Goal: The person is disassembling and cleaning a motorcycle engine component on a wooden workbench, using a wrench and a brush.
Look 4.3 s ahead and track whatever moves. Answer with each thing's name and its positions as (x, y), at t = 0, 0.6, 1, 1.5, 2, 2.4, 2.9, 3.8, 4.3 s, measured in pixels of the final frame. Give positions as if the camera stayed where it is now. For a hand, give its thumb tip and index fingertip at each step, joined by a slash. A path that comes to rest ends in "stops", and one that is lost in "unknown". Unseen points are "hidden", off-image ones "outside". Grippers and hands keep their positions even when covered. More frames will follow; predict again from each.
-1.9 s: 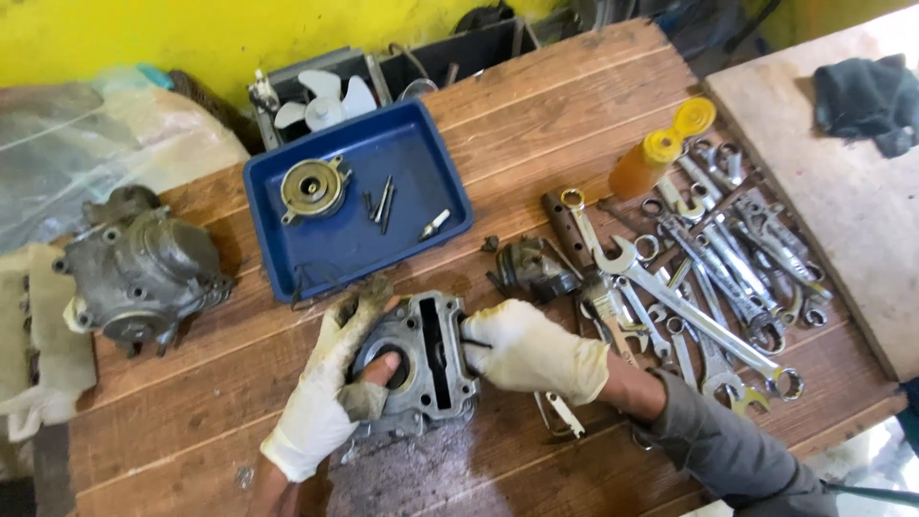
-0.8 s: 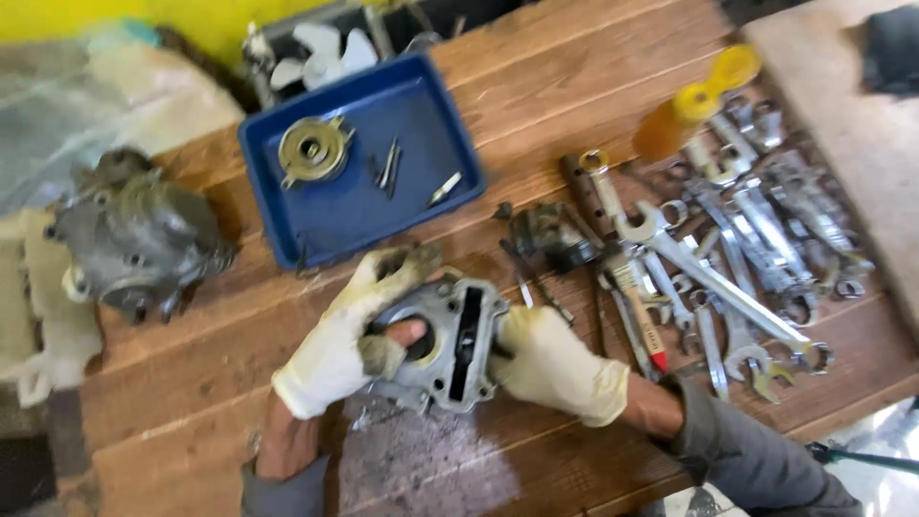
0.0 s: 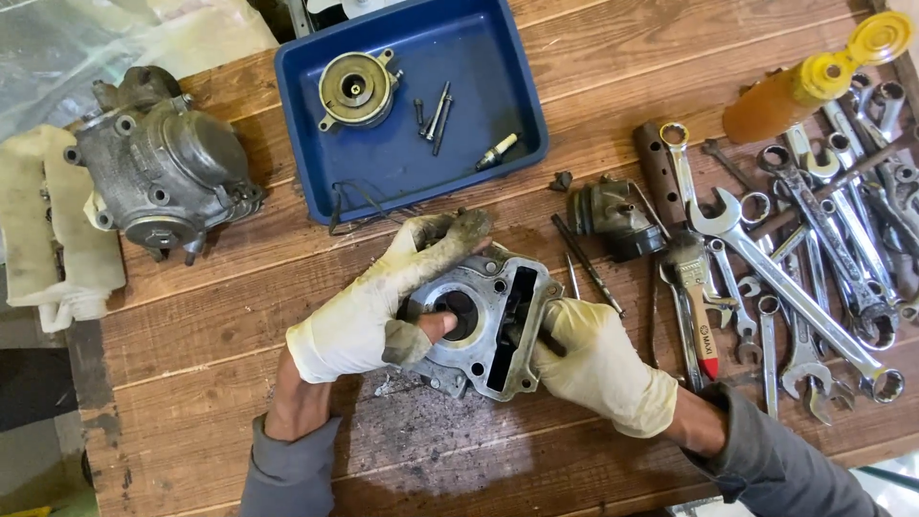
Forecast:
finned metal cylinder head: (480, 326) (481, 328) (478, 328) (473, 324) (491, 320) (520, 321) (507, 318) (494, 364) (454, 377)
left hand: (457, 311)/(484, 233) (461, 311)/(487, 235) (468, 303)/(487, 235) (449, 299)/(478, 235) (425, 306)/(473, 242) (555, 380)/(501, 245) (536, 382)/(482, 248) (465, 409)/(422, 293) (401, 424)/(382, 320)
right hand: (527, 329)/(557, 348) (525, 337)/(524, 326) (527, 338)/(516, 326) (575, 314)/(564, 292) (603, 434)/(604, 410) (560, 462)/(559, 440) (528, 455)/(521, 425) (539, 413)/(557, 315) (492, 445)/(527, 322)

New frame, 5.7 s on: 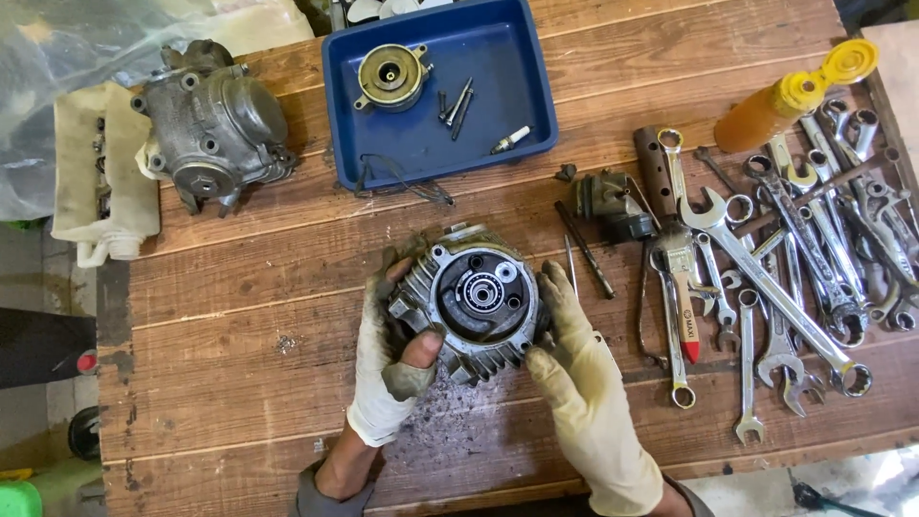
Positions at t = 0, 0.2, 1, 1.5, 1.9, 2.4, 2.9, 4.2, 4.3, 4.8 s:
finned metal cylinder head: (468, 302) (467, 302) (445, 304) (452, 300) (477, 280) (480, 279) (484, 274) (491, 300) stops
round metal cover with bolt ears: (391, 76) (391, 76) (391, 76) (391, 76) (391, 76) (391, 76) (401, 71) (548, 216) (621, 178) (300, 313)
left hand: (435, 339)/(409, 263) (434, 341)/(402, 269) (460, 417)/(366, 358) (440, 374)/(377, 295) (468, 355)/(401, 281) (359, 204)/(347, 173) (424, 109)/(389, 35) (574, 352)/(510, 93) (412, 476)/(261, 139) (329, 334)/(366, 150)
right hand: (532, 353)/(552, 270) (529, 348)/(546, 271) (480, 265)/(467, 218) (501, 330)/(517, 237) (529, 293)/(543, 213) (537, 294)/(540, 214) (541, 287)/(542, 210) (595, 240)/(542, 189) (693, 220)/(646, 166) (874, 275)/(749, 236)

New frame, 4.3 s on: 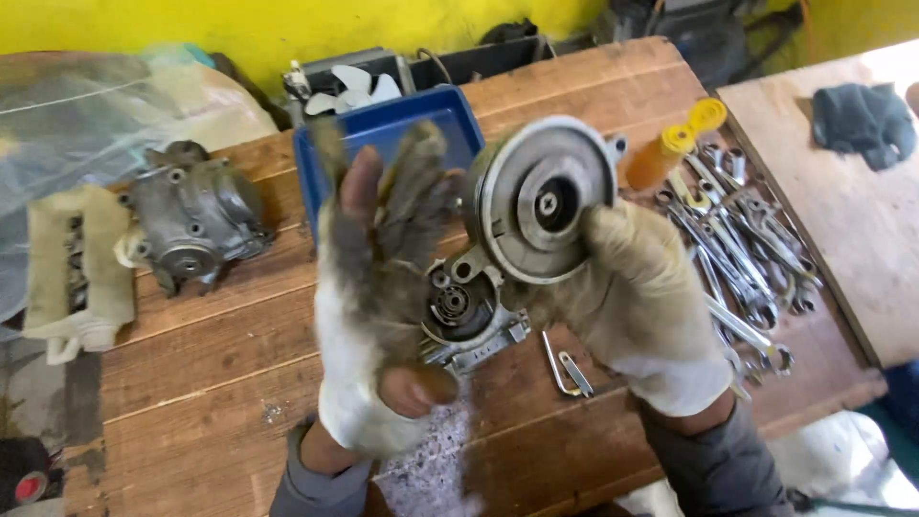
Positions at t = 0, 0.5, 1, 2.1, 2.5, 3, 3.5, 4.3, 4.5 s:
round metal cover with bolt ears: (543, 203) (354, 313) (376, 245) (422, 240) (430, 236) (441, 236) (448, 240) (447, 233) (458, 238)
paintbrush with red-tipped wooden handle: (628, 308) (628, 308) (639, 301) (528, 328) (574, 278) (564, 312) (568, 300) (558, 295) (577, 297)
left hand: (435, 406)/(336, 190) (370, 313)/(377, 200) (265, 219)/(369, 144) (379, 202)/(424, 172) (388, 209)/(428, 166) (432, 243)/(410, 158) (395, 196)/(443, 173) (375, 187)/(439, 164) (389, 206)/(449, 179)
right hand: (592, 223)/(559, 195) (710, 246)/(645, 240) (641, 342)/(638, 346) (504, 347)/(498, 304) (587, 276)/(608, 249) (552, 345)/(556, 310) (570, 344)/(564, 312) (556, 298)/(556, 282) (640, 288)/(559, 277)

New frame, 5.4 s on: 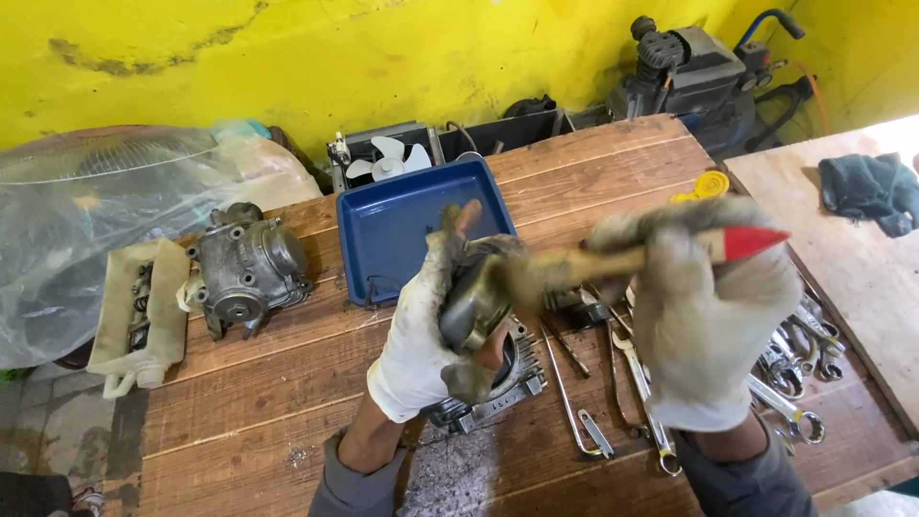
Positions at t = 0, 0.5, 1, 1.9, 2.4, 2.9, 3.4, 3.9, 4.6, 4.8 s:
round metal cover with bolt ears: (478, 299) (491, 283) (448, 269) (485, 288) (485, 285) (483, 284) (478, 286) (489, 287) (456, 297) (449, 282)
paintbrush with red-tipped wooden handle: (632, 261) (596, 305) (597, 333) (594, 344) (574, 336) (635, 278) (576, 360) (599, 334) (597, 330) (613, 389)
left hand: (514, 342)/(463, 213) (431, 246)/(487, 226) (411, 249)/(451, 233) (427, 252)/(473, 234) (437, 250)/(478, 234) (428, 262)/(468, 233) (423, 264)/(460, 233) (432, 261)/(469, 234) (429, 242)/(468, 238) (415, 236)/(462, 243)
right hand: (674, 237)/(653, 233) (598, 296)/(591, 277) (608, 384)/(609, 319) (598, 333)/(593, 319) (555, 354)/(551, 330) (664, 257)/(648, 274) (562, 367)/(551, 332) (592, 394)/(593, 323) (640, 331)/(616, 334) (628, 413)/(610, 387)

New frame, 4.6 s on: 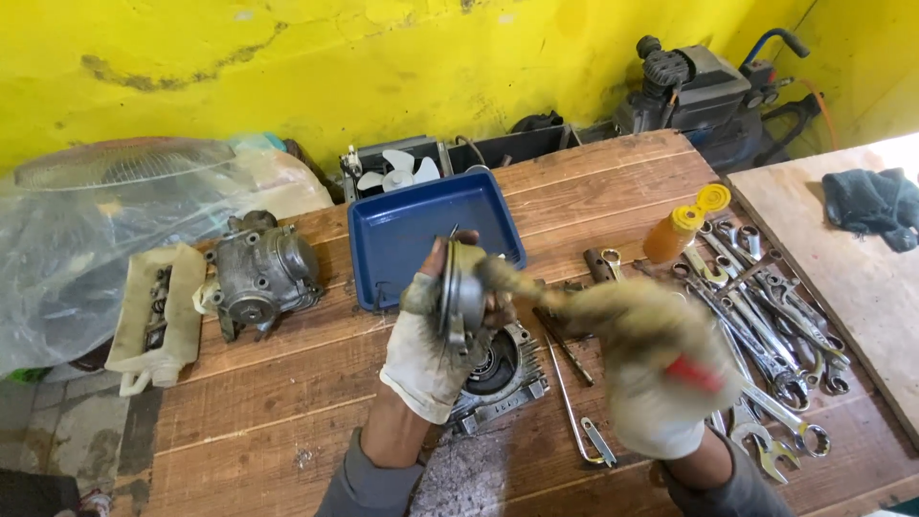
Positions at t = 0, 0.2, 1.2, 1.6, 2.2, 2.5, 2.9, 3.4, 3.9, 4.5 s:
round metal cover with bolt ears: (462, 296) (457, 282) (452, 262) (468, 269) (460, 268) (455, 265) (458, 274) (449, 272) (466, 276) (460, 274)
paintbrush with red-tipped wooden handle: (597, 326) (609, 378) (585, 329) (593, 387) (566, 392) (572, 355) (597, 324) (573, 336) (616, 282) (618, 319)
left hand: (438, 242)/(475, 240) (424, 237)/(469, 245) (424, 250)/(449, 230) (446, 260)/(461, 242) (431, 268)/(440, 256) (427, 271)/(437, 258) (425, 265)/(452, 240) (424, 268)/(459, 237) (436, 265)/(468, 249) (407, 256)/(426, 250)
right hand: (638, 327)/(616, 330) (623, 401)/(607, 377) (572, 331)/(567, 310) (592, 415)/(600, 379) (573, 415)/(558, 372) (577, 379)/(573, 359) (611, 334)/(611, 322) (586, 346)/(565, 330) (619, 307)/(611, 271) (630, 338)/(634, 307)

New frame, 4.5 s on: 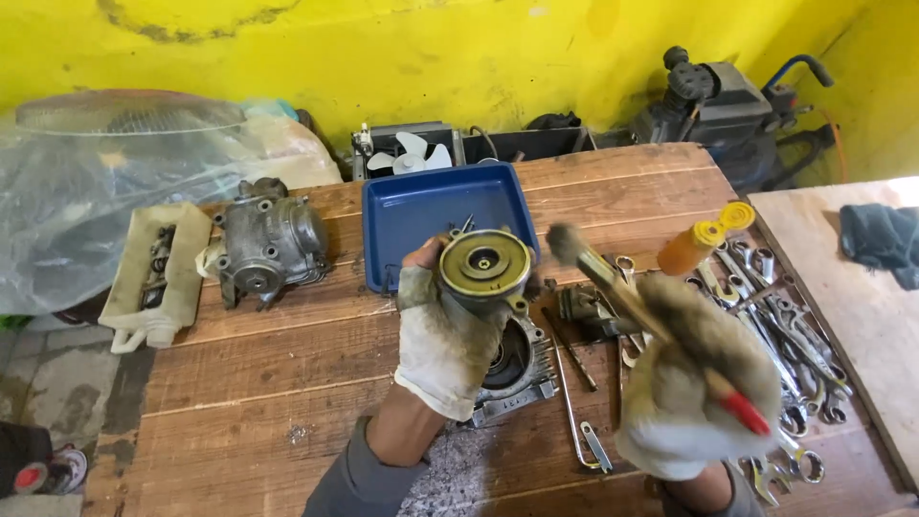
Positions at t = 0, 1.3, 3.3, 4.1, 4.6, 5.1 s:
round metal cover with bolt ears: (485, 267) (516, 294) (499, 297) (507, 299) (505, 300) (514, 304)
paintbrush with red-tipped wooden handle: (656, 329) (628, 306) (607, 380) (641, 341) (611, 355) (637, 329)
left hand: (433, 243)/(453, 239) (454, 240)/(522, 215) (424, 252)/(496, 217) (434, 247)/(511, 222) (433, 245)/(511, 223) (442, 246)/(529, 227)
right hand: (668, 349)/(674, 318) (609, 294)/(629, 277) (608, 376)/(583, 364) (627, 359)/(640, 329) (625, 374)/(595, 352) (629, 341)/(633, 308)

